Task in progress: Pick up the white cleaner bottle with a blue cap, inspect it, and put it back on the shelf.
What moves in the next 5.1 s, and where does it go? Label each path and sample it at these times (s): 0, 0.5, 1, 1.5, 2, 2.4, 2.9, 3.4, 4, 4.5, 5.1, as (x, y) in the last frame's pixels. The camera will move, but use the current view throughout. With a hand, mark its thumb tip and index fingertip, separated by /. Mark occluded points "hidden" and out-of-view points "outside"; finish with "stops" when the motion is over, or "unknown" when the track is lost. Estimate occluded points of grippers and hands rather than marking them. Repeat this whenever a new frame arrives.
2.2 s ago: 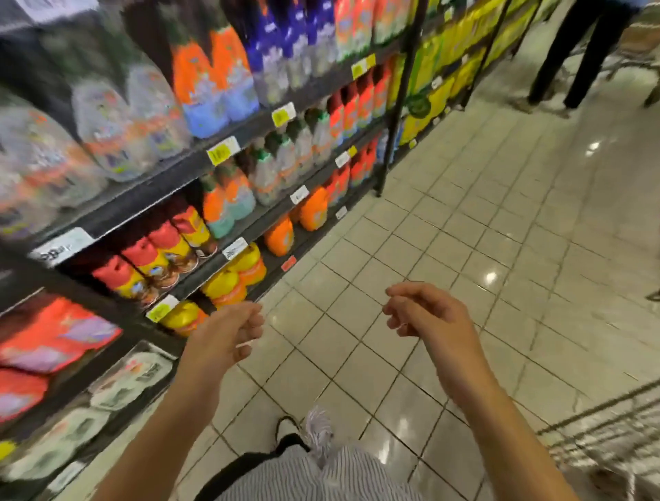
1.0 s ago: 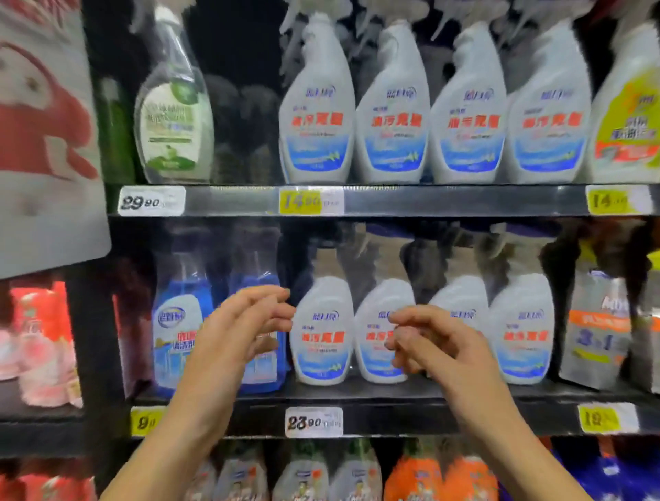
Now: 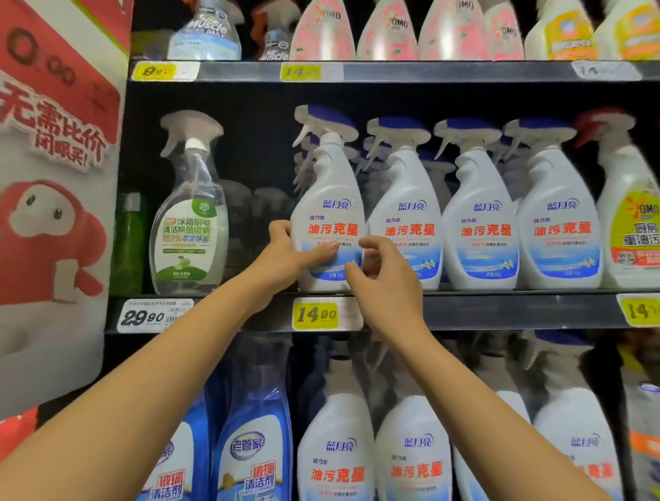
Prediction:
white spray bottle with blue cap: (328, 215) (362, 260) outside outside outside outside outside outside outside outside outside
left hand: (335, 243)/(302, 227) (345, 286)/(326, 261) outside/(379, 469) outside outside outside outside outside outside outside outside
right hand: (347, 261)/(359, 237) (383, 204)/(382, 209) (425, 409)/(421, 430) (480, 491)/outside outside outside outside outside outside (491, 498)/outside (458, 500)/outside

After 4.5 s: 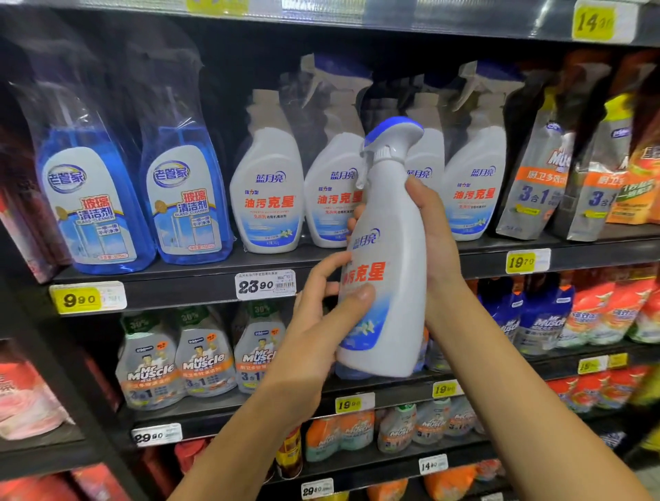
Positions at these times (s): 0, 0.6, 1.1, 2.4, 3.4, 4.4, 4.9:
white spray bottle with blue cap: (385, 263) (363, 254) (355, 272) (333, 324) (335, 280) (375, 247) (380, 239)
left hand: (383, 287)/(360, 249) (367, 313)/(376, 268) (325, 300)/(357, 280) (332, 384)/(332, 331) (316, 284)/(350, 278) (329, 206)/(372, 213) (335, 196)/(394, 205)
right hand: (393, 180)/(361, 200) (364, 173)/(353, 189) (345, 193)/(337, 200) (327, 319)/(320, 243) (330, 188)/(320, 198) (370, 200)/(343, 210) (364, 221)/(378, 230)

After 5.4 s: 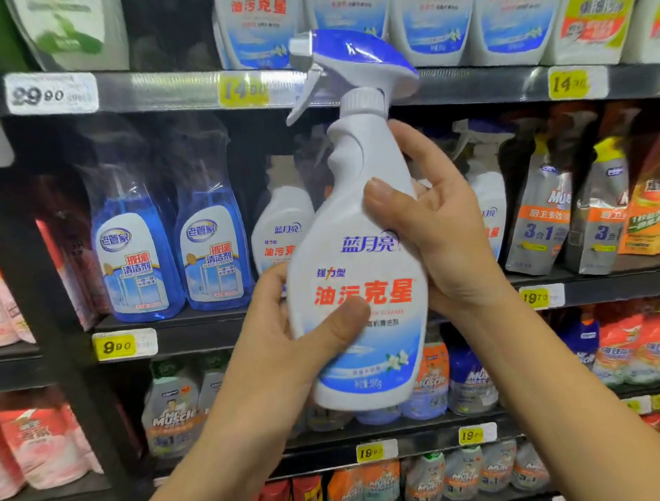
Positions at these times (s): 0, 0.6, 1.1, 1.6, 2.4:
white spray bottle with blue cap: (358, 258) outside outside outside outside
white spray bottle with blue cap: (345, 14) (345, 14) (345, 14) (345, 14) (350, 1)
left hand: (352, 269)/(331, 257) outside outside outside outside
right hand: (365, 190)/(373, 134) (270, 37)/outside (266, 6)/outside outside outside

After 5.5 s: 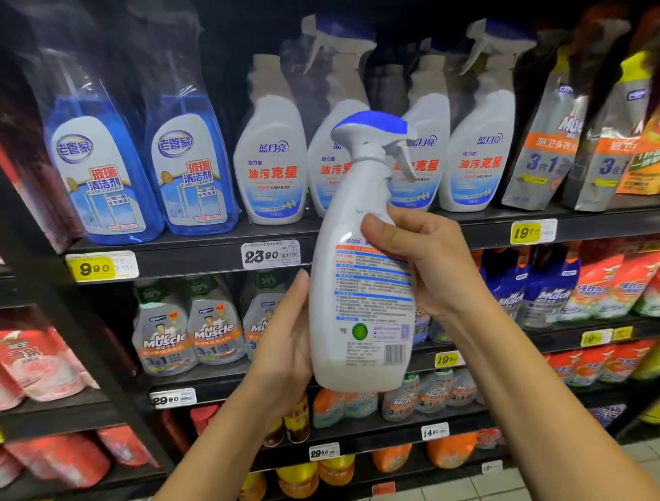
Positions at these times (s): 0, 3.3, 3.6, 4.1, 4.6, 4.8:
white spray bottle with blue cap: (362, 274) (390, 240) (384, 231) (368, 280) (382, 307) (380, 304)
left hand: (313, 272)/(353, 271) (350, 229)/(383, 215) (361, 233)/(401, 215) (340, 260)/(381, 254) (368, 315)/(388, 302) (383, 325)/(387, 301)
right hand: (365, 232)/(357, 224) (413, 199)/(409, 204) (403, 195)/(393, 207) (416, 169)/(394, 180) (436, 142)/(380, 141) (402, 171)/(368, 162)

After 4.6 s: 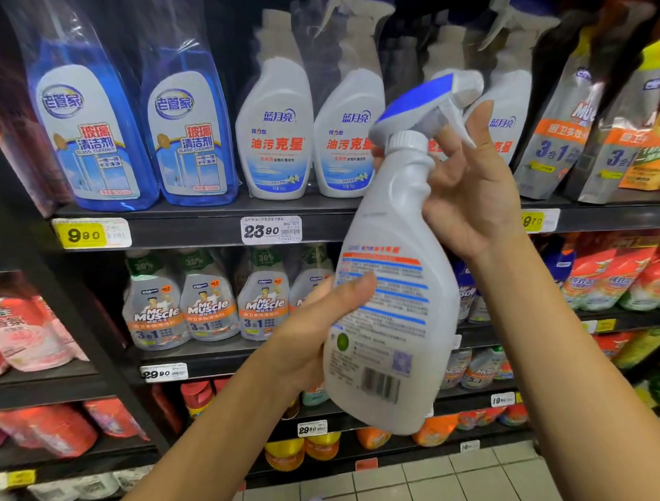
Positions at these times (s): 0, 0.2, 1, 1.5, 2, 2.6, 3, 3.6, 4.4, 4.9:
white spray bottle with blue cap: (394, 284) (391, 281) (392, 232) (379, 272) outside outside outside outside outside outside
left hand: (382, 290)/(399, 280) (393, 303)/(396, 279) (413, 318)/(359, 239) (397, 344)/(390, 287) (409, 87)/(364, 25) outside outside outside outside outside
right hand: (463, 112)/(397, 112) (423, 143)/(384, 133) (366, 138)/(401, 105) (370, 202)/(410, 118) outside outside outside outside outside outside

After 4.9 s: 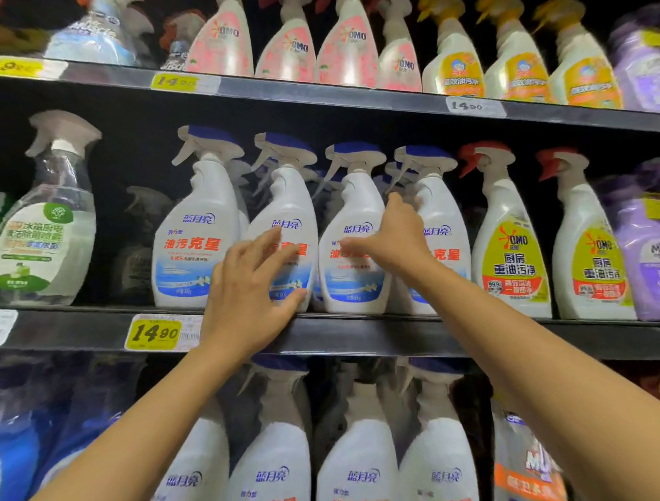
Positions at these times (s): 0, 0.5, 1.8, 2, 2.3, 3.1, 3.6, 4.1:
white spray bottle with blue cap: (354, 240) (371, 234) outside outside outside outside outside outside
left hand: (301, 288)/(294, 248) (303, 278)/(294, 238) outside outside outside outside outside outside
right hand: (336, 242)/(377, 210) (360, 224)/(396, 193) outside outside outside outside unknown

